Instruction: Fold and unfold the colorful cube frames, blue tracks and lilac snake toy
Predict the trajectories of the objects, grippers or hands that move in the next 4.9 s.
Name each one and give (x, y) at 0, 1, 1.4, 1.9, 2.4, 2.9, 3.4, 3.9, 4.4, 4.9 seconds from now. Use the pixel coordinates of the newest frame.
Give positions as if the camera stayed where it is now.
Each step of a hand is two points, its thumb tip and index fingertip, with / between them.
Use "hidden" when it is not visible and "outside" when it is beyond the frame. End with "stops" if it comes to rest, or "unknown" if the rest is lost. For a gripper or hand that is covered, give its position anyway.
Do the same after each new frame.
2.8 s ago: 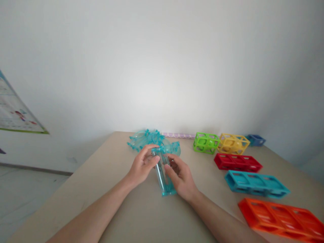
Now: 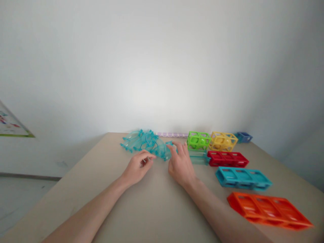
clear blue curved track half: hidden (141, 151) (141, 151) (141, 151) (145, 152) (140, 169) (133, 163) (138, 164) (138, 163) (140, 166)
clear blue curved track half: hidden (153, 146) (155, 156) (160, 156) (160, 145) (150, 146) (149, 155) (145, 161) stops
left hand: (152, 160)/(155, 159) (134, 146)/(132, 145) (133, 147)/(132, 148) (132, 147)/(131, 149) (146, 159)/(149, 159) (147, 153)/(146, 148) (138, 145)/(135, 147) (144, 151)/(144, 148) (135, 143)/(141, 147) (145, 149)/(143, 145)
right hand: (173, 159)/(167, 147) (145, 158)/(145, 152) (152, 167)/(151, 164) (162, 165)/(159, 163) (162, 154)/(165, 154) (152, 159)/(159, 158) (153, 156)/(155, 168) (144, 164)/(149, 170) (147, 161)/(150, 172) (148, 161)/(151, 175)

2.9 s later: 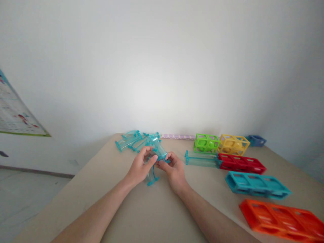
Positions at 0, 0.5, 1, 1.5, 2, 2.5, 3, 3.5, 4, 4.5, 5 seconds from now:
clear blue curved track half: (150, 170) (143, 164) (148, 166) (148, 165) (149, 167) (167, 163) (179, 176) (199, 180) (206, 178) (202, 177) (202, 177)
clear blue curved track half: (158, 148) (158, 157) (154, 163) (156, 162) (156, 165) (167, 158) (180, 171) (200, 176) (206, 173) (202, 171) (202, 171)
left hand: (155, 155)/(154, 150) (146, 146)/(143, 148) (153, 153)/(152, 150) (144, 144)/(149, 148) (153, 151)/(151, 147) (161, 165)/(160, 155) (161, 174)/(166, 173) (151, 164)/(156, 167) (142, 158)/(148, 159) (142, 156)/(151, 151) (144, 157)/(155, 151)
right hand: (160, 160)/(167, 160) (161, 158)/(163, 170) (152, 166)/(157, 172) (155, 162)/(158, 174) (155, 162)/(159, 177) (169, 167)/(168, 158) (168, 183)/(165, 169) (174, 174)/(174, 173) (181, 174)/(181, 170) (155, 174)/(153, 157) (156, 172)/(157, 169)

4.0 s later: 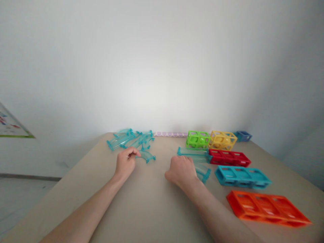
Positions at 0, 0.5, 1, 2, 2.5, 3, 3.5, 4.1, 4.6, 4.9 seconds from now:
clear blue curved track half: (145, 155) (142, 154) (145, 161) (142, 191) (141, 170) (147, 164) (149, 162) (152, 160) (155, 158) (160, 155)
clear blue curved track half: hidden hidden hidden hidden (145, 144) (135, 142) (135, 141) (131, 134) (134, 136) (150, 148)
clear blue curved track half: hidden hidden (152, 142) (152, 142) (152, 142) (141, 138) (143, 137) (141, 128) (147, 144) (147, 144)
left hand: (134, 157)/(140, 157) (134, 155)/(143, 149) (137, 155)/(148, 149) (147, 159)/(152, 148) (144, 155)/(143, 155) (135, 146)/(130, 141) (130, 143)/(131, 145) (123, 139)/(122, 139) (127, 140)/(128, 135) (147, 156)/(151, 149)
right hand: (172, 170)/(173, 167) (147, 172)/(145, 155) (148, 170)/(149, 167) (147, 194)/(144, 179) (146, 176)/(143, 175) (145, 169)/(147, 173) (147, 168)/(149, 170) (150, 165)/(153, 166) (151, 163)/(153, 163) (156, 159)/(156, 159)

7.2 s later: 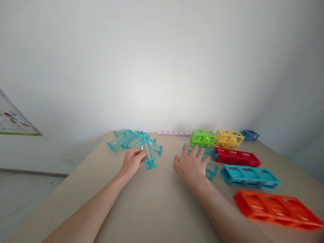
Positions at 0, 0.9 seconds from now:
clear blue curved track half: (152, 153) (157, 159)
clear blue curved track half: (146, 153) (154, 162)
left hand: (148, 150)/(142, 162) (149, 162)/(146, 173)
right hand: (179, 157)/(189, 146) (161, 163)/(159, 148)

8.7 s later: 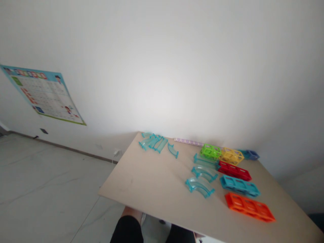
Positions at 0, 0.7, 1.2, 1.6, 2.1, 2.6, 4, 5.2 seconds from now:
clear blue straight track half: (161, 145) (161, 145) (162, 146) (163, 149) (163, 149) (166, 146) (163, 154) (163, 152)
clear blue straight track half: (157, 143) (157, 143) (157, 143) (157, 143) (159, 145) (162, 146) (158, 155) (156, 157)

